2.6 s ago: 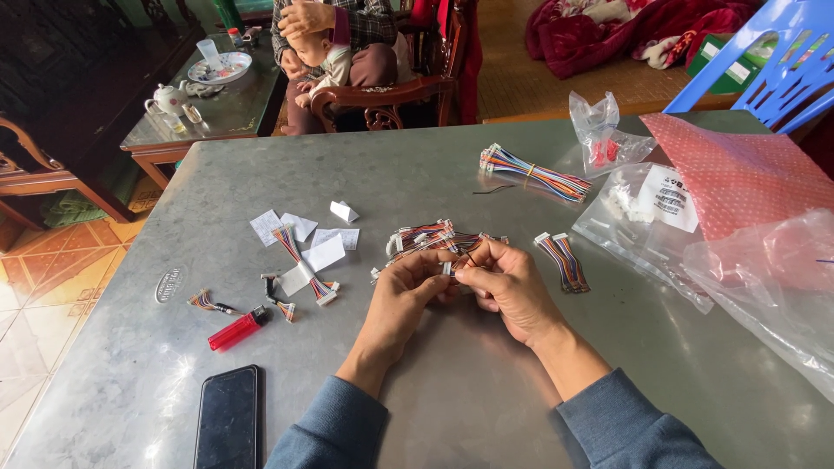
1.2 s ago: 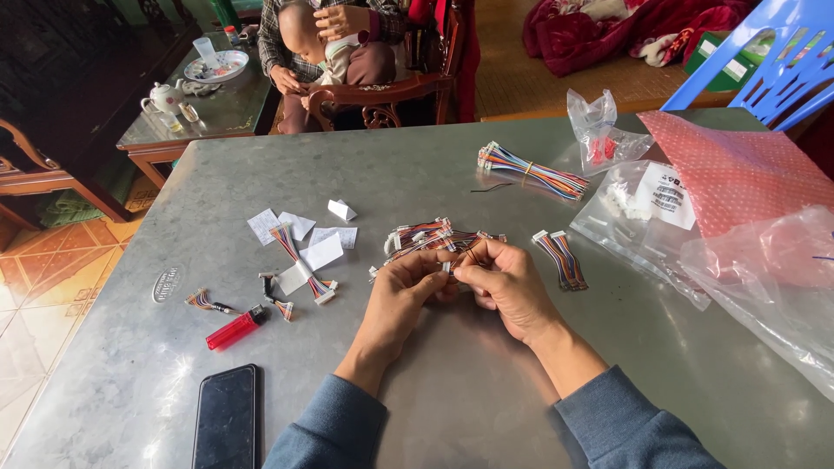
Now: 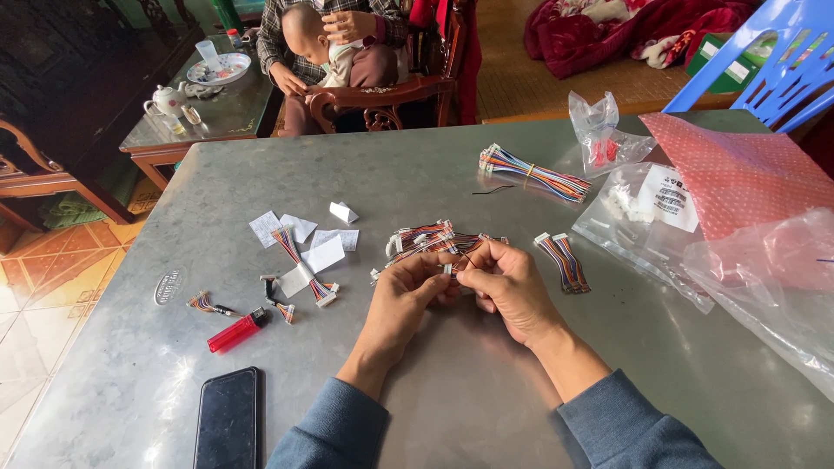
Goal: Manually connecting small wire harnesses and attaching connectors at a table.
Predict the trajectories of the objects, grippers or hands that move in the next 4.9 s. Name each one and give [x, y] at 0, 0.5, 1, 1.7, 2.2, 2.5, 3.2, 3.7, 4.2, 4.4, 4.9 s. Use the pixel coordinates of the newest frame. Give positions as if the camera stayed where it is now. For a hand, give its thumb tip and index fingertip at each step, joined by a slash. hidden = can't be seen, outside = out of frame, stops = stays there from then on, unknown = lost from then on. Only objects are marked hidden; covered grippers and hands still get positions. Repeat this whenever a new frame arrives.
multicolored wire harness: [463, 261] [461, 260] [462, 261] [460, 266] [545, 248] [551, 267] stops
multicolored wire harness: hidden hidden hidden hidden [493, 277] [484, 268] [464, 249] [445, 246] [433, 258] [454, 259] [467, 261]
left hand: [450, 277]/[456, 259] [447, 277]/[453, 261] [446, 275]/[455, 260] [445, 274]/[455, 259] [364, 254]/[370, 258] [381, 268]/[387, 260] [395, 268]/[391, 262] [421, 257]/[420, 259] [420, 271]/[431, 281] [436, 280]/[442, 296] [447, 289]/[452, 300]
right hand: [459, 275]/[468, 276] [455, 271]/[463, 269] [464, 277]/[471, 277] [458, 275]/[463, 274] [524, 248]/[535, 242] [495, 262]/[482, 229] [470, 261]/[470, 255] [466, 259]/[463, 253] [437, 282]/[434, 265] [445, 267]/[443, 269] [448, 266]/[454, 276]

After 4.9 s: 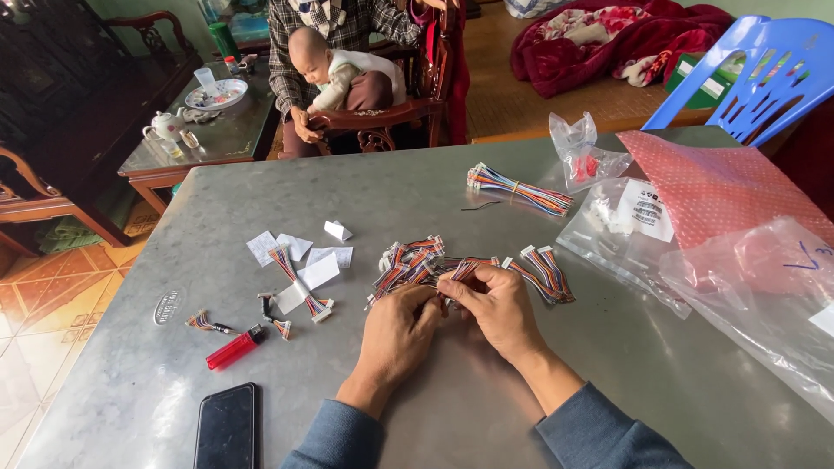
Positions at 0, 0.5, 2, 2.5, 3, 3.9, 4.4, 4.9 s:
multicolored wire harness: [456, 275] [464, 276] [471, 265] [471, 264] [466, 268] [452, 277] [444, 280] [446, 282]
small white connector: hidden hidden hidden [438, 313] [443, 293] [428, 282] [426, 283] hidden
left hand: [438, 302]/[442, 312] [436, 293]/[441, 322] [425, 301]/[428, 298] [437, 321]/[431, 312] [438, 296]/[442, 287] [426, 285]/[431, 269] [425, 283]/[432, 274] [426, 285]/[433, 276]
right hand: [437, 280]/[444, 289] [460, 256]/[463, 278] [454, 278]/[457, 276] [452, 279]/[455, 277] [448, 281]/[454, 279] [442, 294]/[446, 291] stops

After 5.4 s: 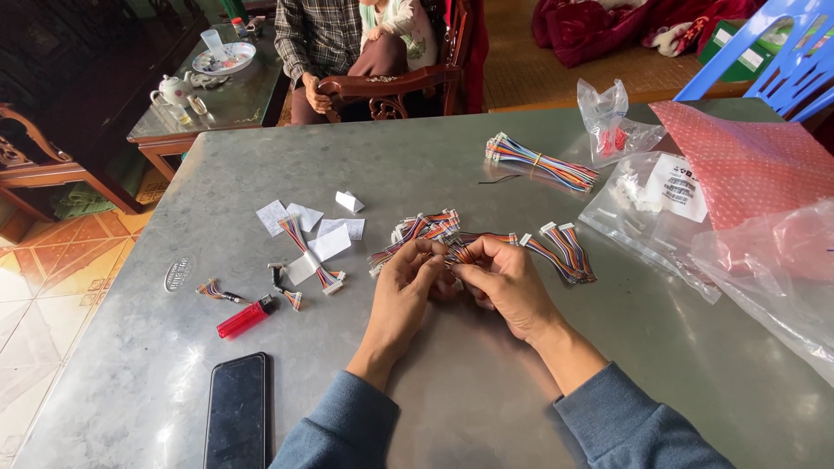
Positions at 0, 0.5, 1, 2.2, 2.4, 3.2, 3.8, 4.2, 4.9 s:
left hand: [438, 258]/[446, 250] [447, 258]/[453, 257] [444, 269]/[452, 247] [448, 271]/[454, 247] [447, 272]/[454, 247] [446, 273]/[455, 248] [448, 259]/[455, 252] [449, 267]/[455, 252] [447, 272]/[454, 247]

